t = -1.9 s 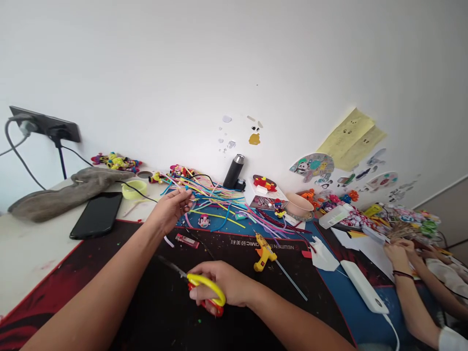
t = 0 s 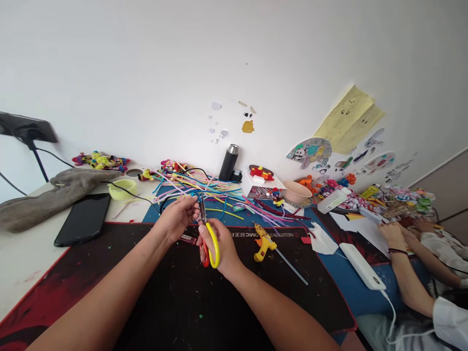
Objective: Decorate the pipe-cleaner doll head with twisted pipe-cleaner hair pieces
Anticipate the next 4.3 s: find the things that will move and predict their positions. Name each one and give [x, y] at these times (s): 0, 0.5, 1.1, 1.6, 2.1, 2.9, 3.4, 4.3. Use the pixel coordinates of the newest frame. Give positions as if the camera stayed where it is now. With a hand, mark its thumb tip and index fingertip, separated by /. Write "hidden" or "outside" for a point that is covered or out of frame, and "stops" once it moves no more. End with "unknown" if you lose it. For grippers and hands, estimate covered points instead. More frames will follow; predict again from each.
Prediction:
red and yellow scissors: [207, 234] [208, 236] [209, 237] [210, 240] [211, 239] [163, 293] [173, 287] [173, 287]
blue pipe-cleaner piece: [200, 201] [200, 202] [200, 203] [203, 205] [202, 206] [197, 198] [212, 207] [213, 213]
left hand: [200, 198]/[194, 201] [199, 198]/[196, 200] [200, 199]/[196, 201] [200, 201]/[199, 202] [201, 203]/[198, 204] [205, 197]/[194, 200] [209, 204]/[204, 210] [211, 207]/[209, 210]
right hand: [199, 225]/[199, 227] [201, 224]/[200, 227] [200, 224]/[200, 228] [195, 230]/[200, 231] [200, 231]/[204, 230] [159, 301]/[161, 287] [225, 202]/[217, 210] [222, 209]/[220, 217]

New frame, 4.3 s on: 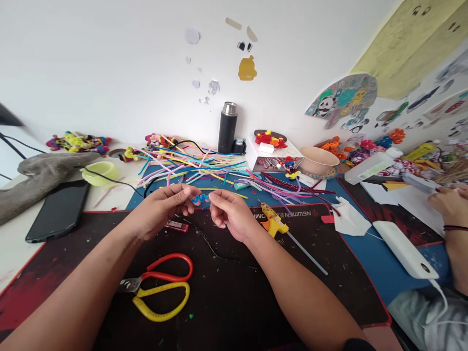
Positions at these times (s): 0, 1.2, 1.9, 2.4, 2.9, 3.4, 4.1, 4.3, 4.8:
left hand: [195, 191]/[199, 193] [193, 197]/[190, 202] [190, 191]/[195, 197] [195, 198]/[194, 204] [193, 195]/[200, 197] [198, 199]/[196, 201] [192, 188]/[200, 193] [193, 190]/[197, 194] [198, 196]/[196, 203]
right hand: [208, 193]/[211, 202] [217, 187]/[212, 197] [212, 193]/[215, 200] [212, 194]/[214, 199] [210, 196]/[214, 203] [210, 195]/[208, 201] stops

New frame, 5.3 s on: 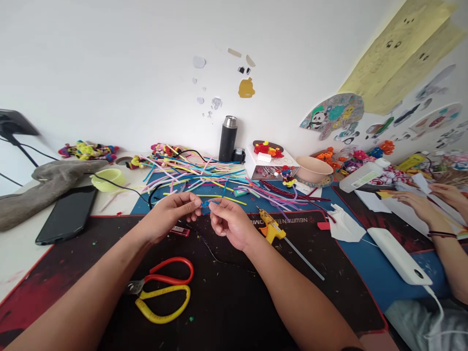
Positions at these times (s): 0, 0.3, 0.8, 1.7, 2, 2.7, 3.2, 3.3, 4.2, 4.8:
left hand: [205, 201]/[200, 210] [208, 204]/[201, 213] [205, 201]/[201, 208] [210, 209]/[203, 208] [209, 210]/[203, 210] [211, 213]/[206, 208] [205, 201]/[198, 208] [205, 201]/[198, 209] [204, 199]/[197, 206] [207, 206]/[201, 207]
right hand: [208, 203]/[211, 209] [206, 206]/[209, 208] [206, 205]/[209, 209] [207, 205]/[211, 211] [207, 204]/[211, 211] [207, 204]/[210, 210] [214, 195]/[215, 208] stops

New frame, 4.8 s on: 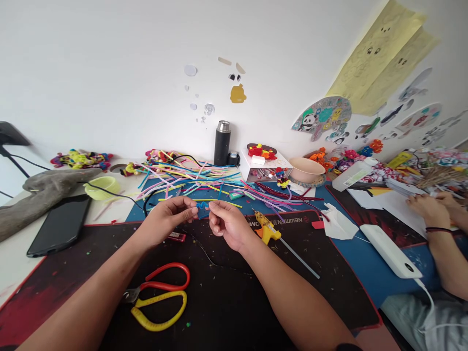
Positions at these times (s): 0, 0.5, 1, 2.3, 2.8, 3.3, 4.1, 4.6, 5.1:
left hand: [201, 211]/[196, 211] [202, 213]/[199, 203] [202, 212]/[199, 204] [205, 212]/[201, 208] [204, 212]/[201, 207] [193, 201]/[194, 210] [200, 206]/[195, 215] stops

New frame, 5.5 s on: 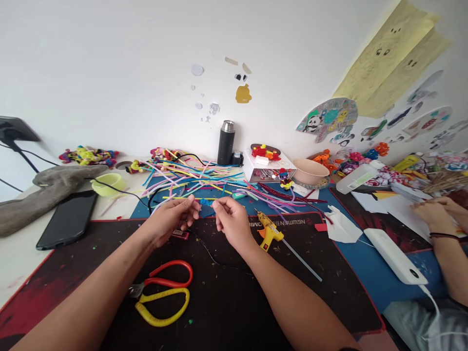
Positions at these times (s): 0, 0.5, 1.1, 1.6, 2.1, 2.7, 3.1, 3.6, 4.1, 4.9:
blue pipe-cleaner piece: [205, 203] [201, 209] [198, 210] [200, 215] [202, 215] stops
left hand: [200, 196]/[199, 209] [202, 199]/[200, 214] [206, 212]/[197, 219] [205, 218]/[200, 223] [205, 218]/[195, 224] [205, 205]/[197, 224] [206, 209]/[198, 221] [207, 210]/[200, 220] [207, 208]/[197, 218] [207, 213]/[201, 219]
right hand: [212, 201]/[213, 208] [206, 212]/[203, 216] [191, 224]/[196, 204] [191, 228]/[192, 207] [196, 223]/[195, 210] [201, 217]/[201, 210] [202, 216]/[203, 211] [201, 216]/[202, 210] [201, 215]/[201, 207] [207, 215]/[207, 218]

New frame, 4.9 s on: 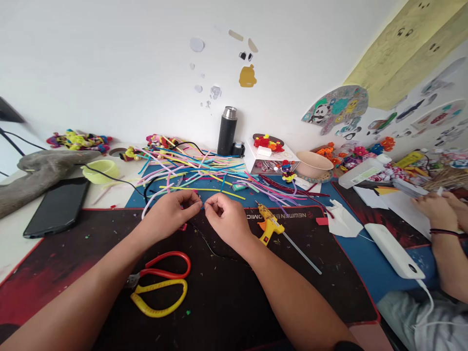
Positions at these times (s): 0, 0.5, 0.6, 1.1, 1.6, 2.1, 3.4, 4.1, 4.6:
blue pipe-cleaner piece: [203, 204] [206, 206] [208, 205] [200, 202] [197, 204] [198, 202] [196, 196] [195, 201] [200, 203]
left hand: [206, 204]/[200, 210] [207, 207]/[202, 212] [209, 204]/[201, 212] [208, 203]/[200, 207] [207, 199]/[195, 203] [205, 198]/[199, 202] [204, 201]/[201, 195] stops

